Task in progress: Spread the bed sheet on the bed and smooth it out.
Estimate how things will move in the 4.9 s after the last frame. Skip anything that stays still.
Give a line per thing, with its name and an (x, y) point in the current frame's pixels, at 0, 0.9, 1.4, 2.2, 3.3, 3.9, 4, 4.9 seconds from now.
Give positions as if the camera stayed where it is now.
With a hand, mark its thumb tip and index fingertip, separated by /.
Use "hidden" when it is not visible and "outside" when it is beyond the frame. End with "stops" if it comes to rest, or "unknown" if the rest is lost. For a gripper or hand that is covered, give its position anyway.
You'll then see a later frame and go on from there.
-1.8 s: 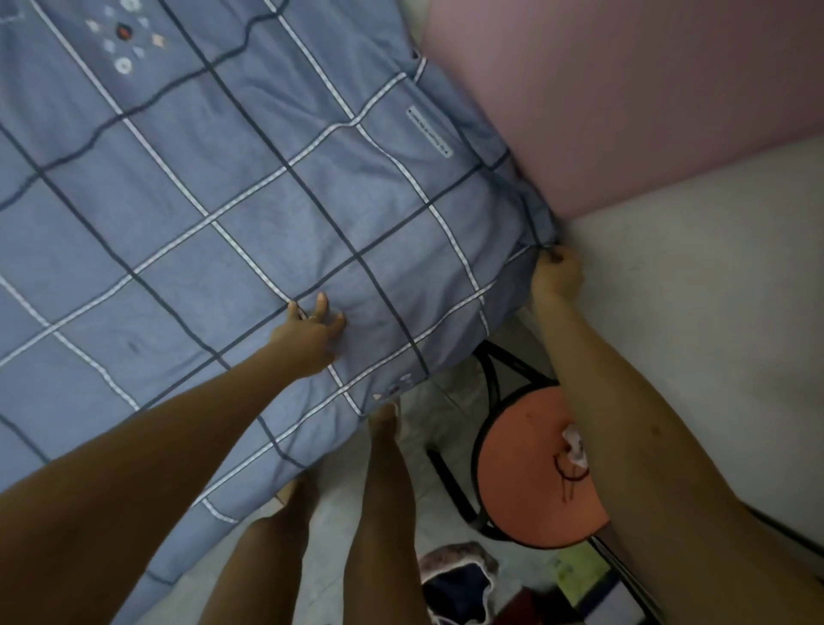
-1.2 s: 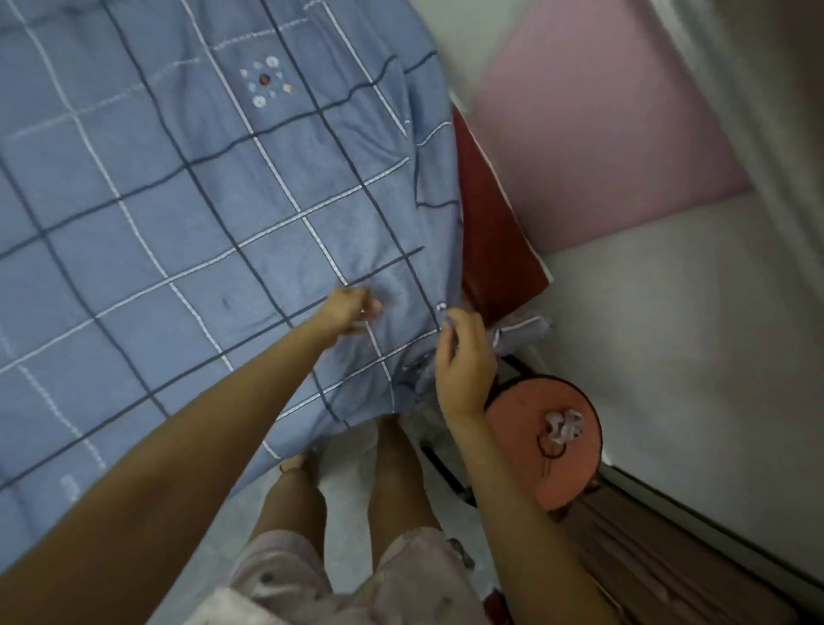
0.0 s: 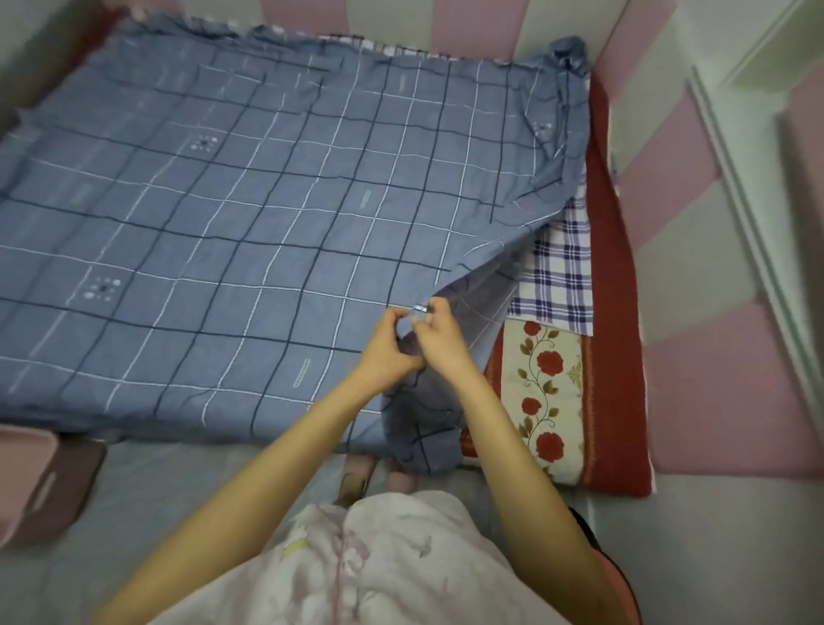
blue grid-patterned bed sheet: (290, 232) (265, 217) (179, 227) (106, 198) (46, 267) (66, 295) (67, 297) (54, 291)
left hand: (429, 356)/(415, 321) (291, 328)/(316, 311) (19, 383)/(47, 359) outside outside outside outside outside
right hand: (418, 322)/(419, 308) (366, 271)/(354, 264) (155, 270)/(143, 259) outside outside outside outside outside

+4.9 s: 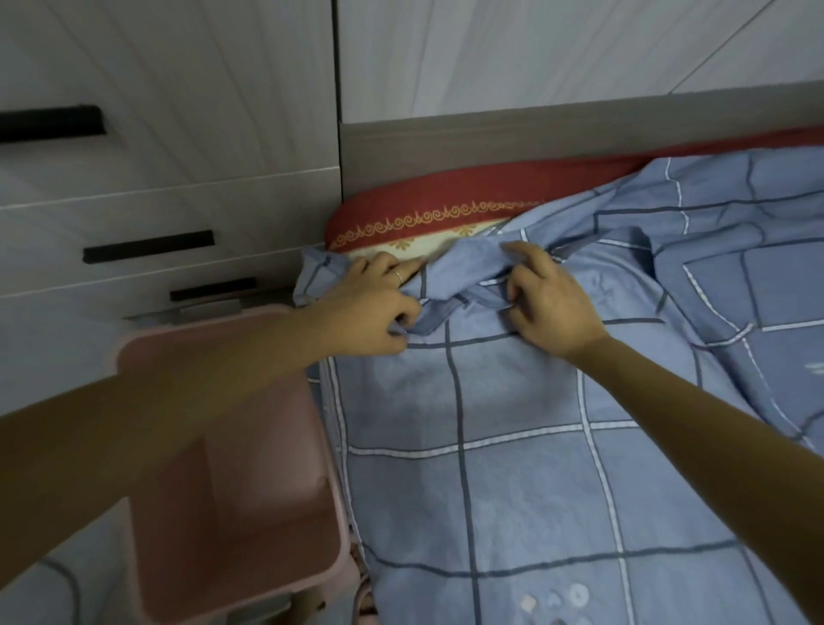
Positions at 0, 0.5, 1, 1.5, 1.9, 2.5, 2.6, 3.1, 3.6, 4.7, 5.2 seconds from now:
blue grid-patterned bed sheet: (579, 399) (573, 396) (568, 401) (566, 400) (573, 391) (575, 376) (566, 378) (596, 421) outside outside hidden
left hand: (398, 340)/(398, 329) (384, 270)/(390, 257) (323, 185)/(314, 164) (395, 260)/(379, 259) (354, 206)/(336, 215) (306, 195)/(310, 189) (296, 202)/(299, 187) (383, 391)/(395, 344) outside outside unknown
right hand: (514, 309)/(516, 299) (512, 261)/(501, 253) (505, 238)/(503, 237) (504, 203)/(508, 202) (577, 244)/(574, 249) (555, 156)/(567, 142) (515, 191)/(545, 146) (431, 488)/(429, 433) outside outside unknown

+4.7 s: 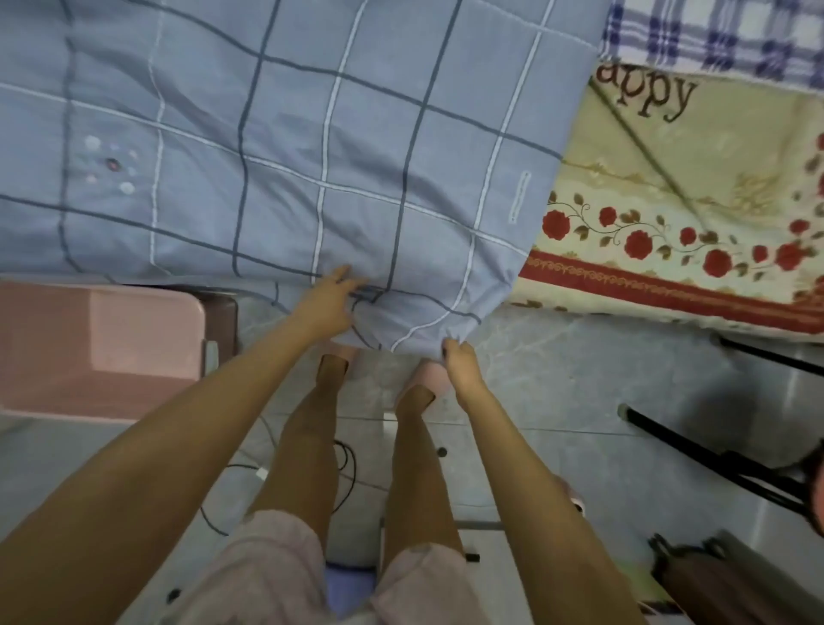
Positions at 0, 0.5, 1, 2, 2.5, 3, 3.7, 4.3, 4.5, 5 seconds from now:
blue grid-patterned bed sheet: (309, 155) outside hidden hidden hidden hidden hidden hidden hidden hidden
left hand: (353, 317)/(363, 274) (312, 372)/(280, 296) unknown
right hand: (444, 343)/(434, 346) (546, 290)/(539, 306) unknown

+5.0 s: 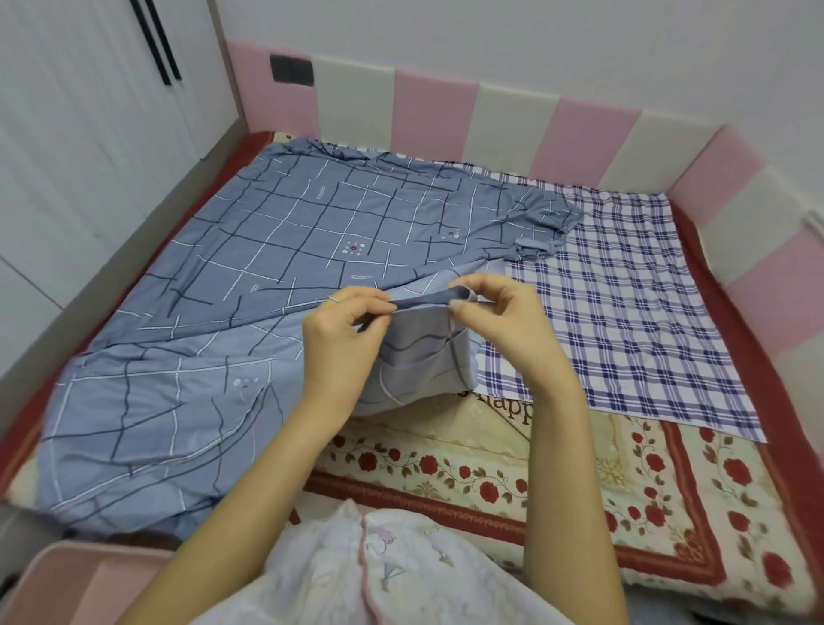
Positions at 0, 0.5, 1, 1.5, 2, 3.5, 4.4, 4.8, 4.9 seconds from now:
left hand: (378, 315)/(393, 307) (387, 320)/(383, 307) (349, 348)/(361, 333) (360, 367)/(365, 363) (351, 369)/(373, 352) (343, 327)/(350, 322) (264, 378)/(270, 373) (289, 385)/(296, 372) (294, 384)/(300, 371)
right hand: (453, 306)/(445, 298) (457, 283)/(453, 285) (496, 262)/(490, 263) (530, 273)/(523, 269) (527, 266)/(518, 263) (363, 332)/(348, 333) (418, 283)/(408, 294) (416, 289)/(401, 294) (414, 292)/(398, 294)

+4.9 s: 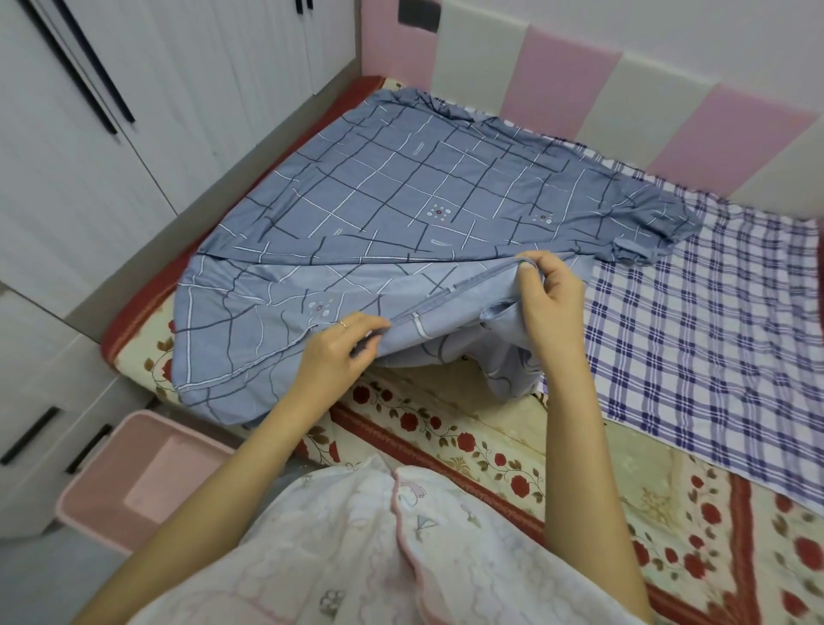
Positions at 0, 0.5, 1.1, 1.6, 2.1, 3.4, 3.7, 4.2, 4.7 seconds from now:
blue grid-patterned bed sheet: (393, 245) (398, 247) (402, 246) (403, 243) (408, 236) (409, 247) (409, 253) (406, 252) (413, 255)
left hand: (376, 333)/(384, 322) (380, 325)/(400, 322) (395, 319)/(396, 318) (386, 308)/(380, 295) (355, 313)/(367, 304) (367, 352)/(372, 354) (383, 366)/(388, 365) (382, 336)/(386, 333) (371, 351)/(382, 339)
right hand: (524, 270)/(506, 269) (527, 275)/(507, 271) (529, 279)/(518, 277) (528, 275)/(514, 275) (582, 267)/(580, 263) (426, 360)/(425, 355) (442, 341)/(440, 336) (451, 335)/(452, 334) (445, 341)/(455, 342)

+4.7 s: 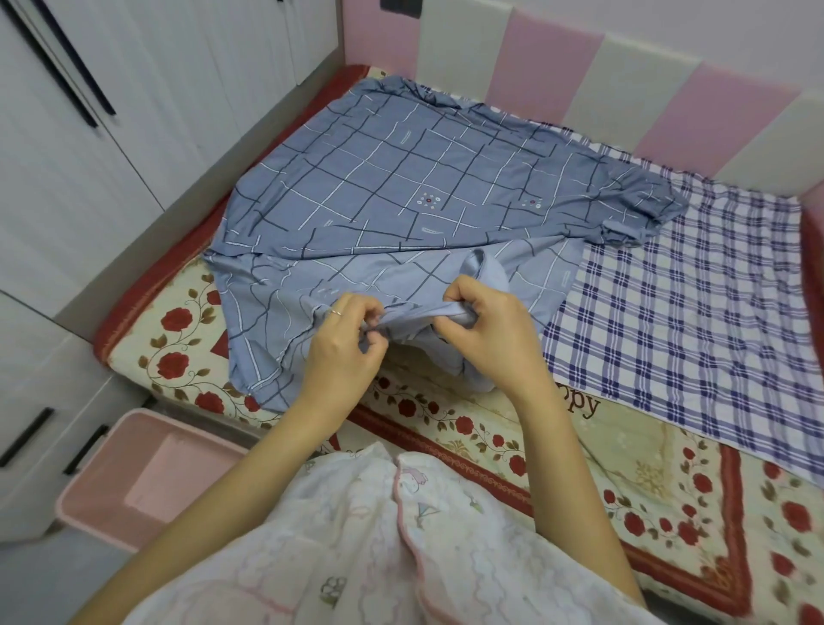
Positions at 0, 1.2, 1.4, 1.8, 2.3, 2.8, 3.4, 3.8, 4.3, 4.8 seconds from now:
blue grid-patterned bed sheet: (406, 232) (426, 222) (425, 214) (430, 211) (429, 217) (427, 218) (428, 224) (427, 228) (436, 223) (439, 225)
left hand: (367, 330)/(378, 317) (345, 296)/(358, 287) (355, 277)/(373, 269) (373, 277)/(377, 259) (368, 315)/(430, 301) (389, 327)/(411, 310) (396, 336)/(398, 325) (392, 343)/(391, 330) (369, 312)/(376, 302) (353, 248)/(363, 250)
right hand: (440, 315)/(451, 315) (530, 290)/(556, 286) (567, 284)/(575, 284) (573, 280)/(595, 291) (585, 288)/(601, 281) (572, 289)/(584, 285) (551, 287)/(558, 293) (554, 310)/(560, 311) (526, 343)/(525, 344) (548, 321)/(541, 314)

